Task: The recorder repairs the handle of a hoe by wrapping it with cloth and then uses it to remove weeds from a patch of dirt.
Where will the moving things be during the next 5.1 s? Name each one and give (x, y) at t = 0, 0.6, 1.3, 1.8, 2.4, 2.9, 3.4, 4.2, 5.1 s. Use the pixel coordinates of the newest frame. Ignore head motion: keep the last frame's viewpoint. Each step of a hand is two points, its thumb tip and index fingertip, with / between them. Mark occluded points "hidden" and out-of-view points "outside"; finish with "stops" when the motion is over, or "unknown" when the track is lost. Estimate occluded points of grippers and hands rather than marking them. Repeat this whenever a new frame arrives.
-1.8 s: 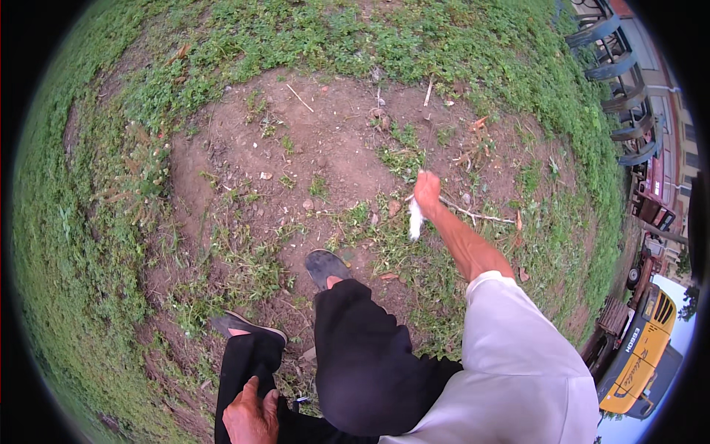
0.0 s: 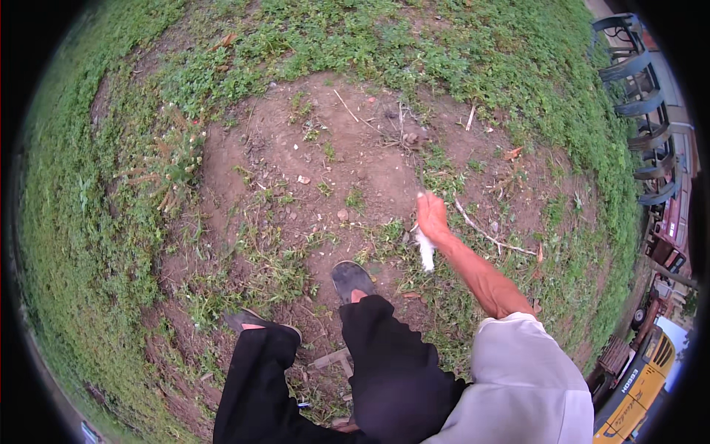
small hand hoe with white cloth-wrapped handle: (419, 198) (387, 188) (392, 137) (398, 174) (396, 211) (376, 133) (378, 197) (366, 207) (373, 253)
right hand: (421, 191)/(422, 198) (390, 188)/(393, 194) (382, 132)/(385, 139) (394, 172)/(395, 179) (393, 209)/(396, 212) (373, 125)/(378, 133) (380, 191)/(383, 196) (366, 203)/(371, 205) (367, 257)/(373, 255)

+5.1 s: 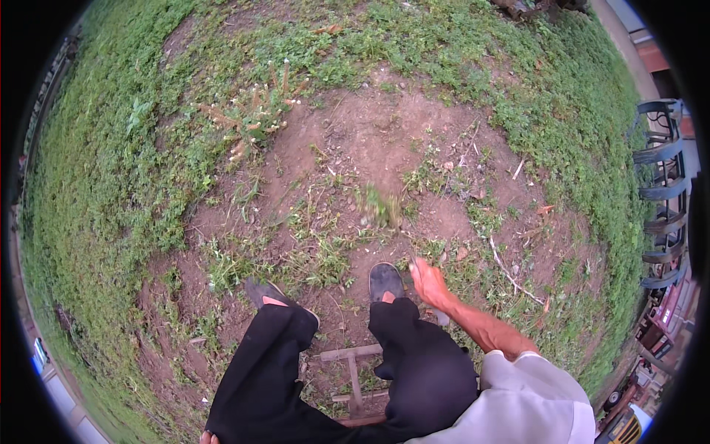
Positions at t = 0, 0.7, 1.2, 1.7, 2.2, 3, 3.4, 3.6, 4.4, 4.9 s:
small hand hoe with white cloth-wrapped handle: (414, 263) (343, 224) (353, 245) (394, 261) (432, 275) (454, 328) (382, 220) (397, 254) (392, 261) (456, 324)
left hand: outside/(209, 437) outside/(215, 440) outside outside/(208, 443) (210, 442)/(203, 433) (212, 443)/(206, 434) outside/(207, 436) outside/(208, 438) outside/(202, 435) (202, 443)/(199, 433)
right hand: (409, 265)/(413, 265) (343, 226)/(351, 226) (354, 253)/(361, 251) (433, 285)/(437, 282) (430, 276)/(433, 279) (453, 329)/(457, 330) (385, 227)/(391, 231) (399, 258)/(405, 260) (398, 267)/(403, 268) (454, 326)/(459, 327)

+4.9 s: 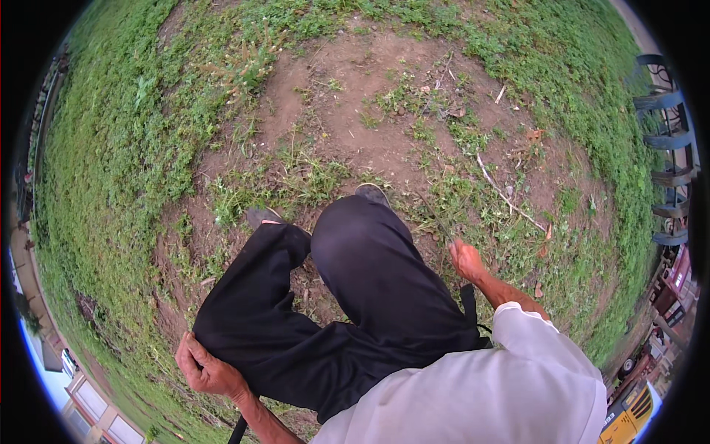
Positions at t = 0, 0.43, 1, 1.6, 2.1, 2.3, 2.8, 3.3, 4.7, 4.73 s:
small hand hoe with white cloth-wrapped handle: (453, 243) (406, 120) (470, 249) (408, 161) (479, 282) (472, 249) (455, 260) (439, 194) (311, 128) (301, 125)
right hand: (451, 245)/(456, 247) (405, 124)/(411, 131) (469, 244)/(472, 249) (409, 165)/(416, 169) (481, 274)/(482, 280) (470, 247)/(469, 253) (454, 255)/(458, 258) (423, 178)/(432, 182) (307, 128)/(317, 131) (297, 124)/(307, 126)

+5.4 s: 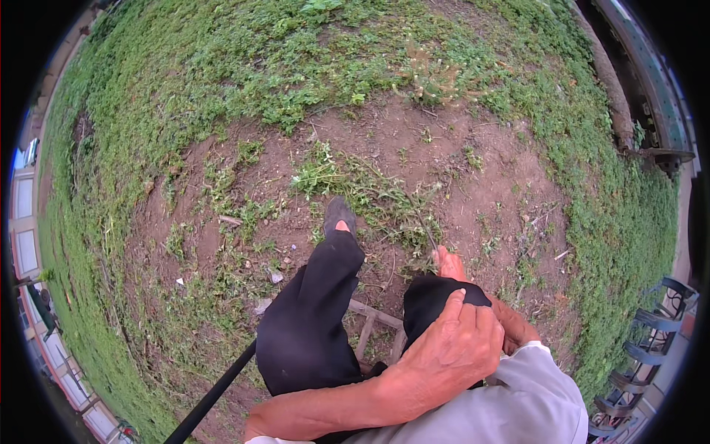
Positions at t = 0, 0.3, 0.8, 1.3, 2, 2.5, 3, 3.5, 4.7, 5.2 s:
small hand hoe with white cloth-wrapped handle: (437, 255) (431, 187) (398, 187) (406, 128) (384, 147) (351, 149) (377, 153) (346, 131) (392, 156) (359, 136)
left hand: (478, 337)/(479, 320) (483, 337)/(482, 321) (459, 319)/(449, 302) (442, 328)/(444, 305) (452, 324)/(444, 305) (432, 330)/(433, 308) (421, 318)/(419, 293) (435, 330)/(436, 305) (431, 315)/(428, 298) (421, 315)/(417, 300)
right hand: (435, 250)/(440, 253) (432, 189)/(437, 193) (399, 188)/(405, 192) (400, 128)/(406, 135) (379, 139)/(386, 144) (350, 150)/(359, 153) (373, 155)/(381, 160) (347, 132)/(357, 137) (390, 155)/(399, 162) (358, 136)/(367, 140)

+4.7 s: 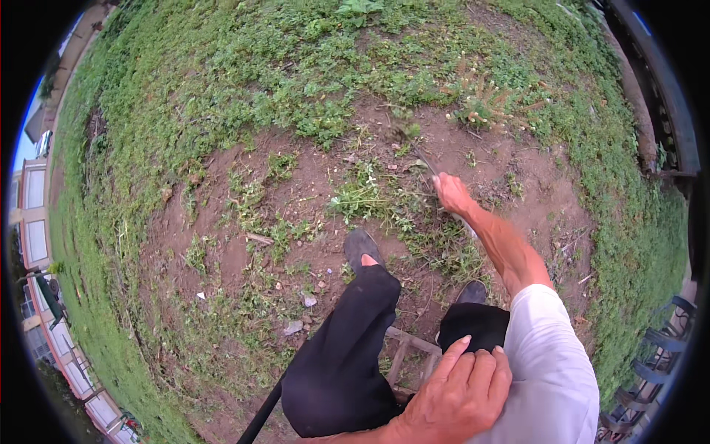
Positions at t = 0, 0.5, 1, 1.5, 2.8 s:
small hand hoe with white cloth-wrapped handle: (435, 178) (402, 155) (408, 195) (371, 143) (357, 162)
left hand: (499, 377)/(498, 362) (494, 382)/(492, 368) (488, 387)/(481, 370) (479, 378)/(477, 362) (451, 381)/(448, 366)
right hand: (434, 177)/(440, 183) (401, 155)/(410, 159) (407, 196)/(416, 197) (366, 145)/(375, 148) (351, 165)/(359, 168)

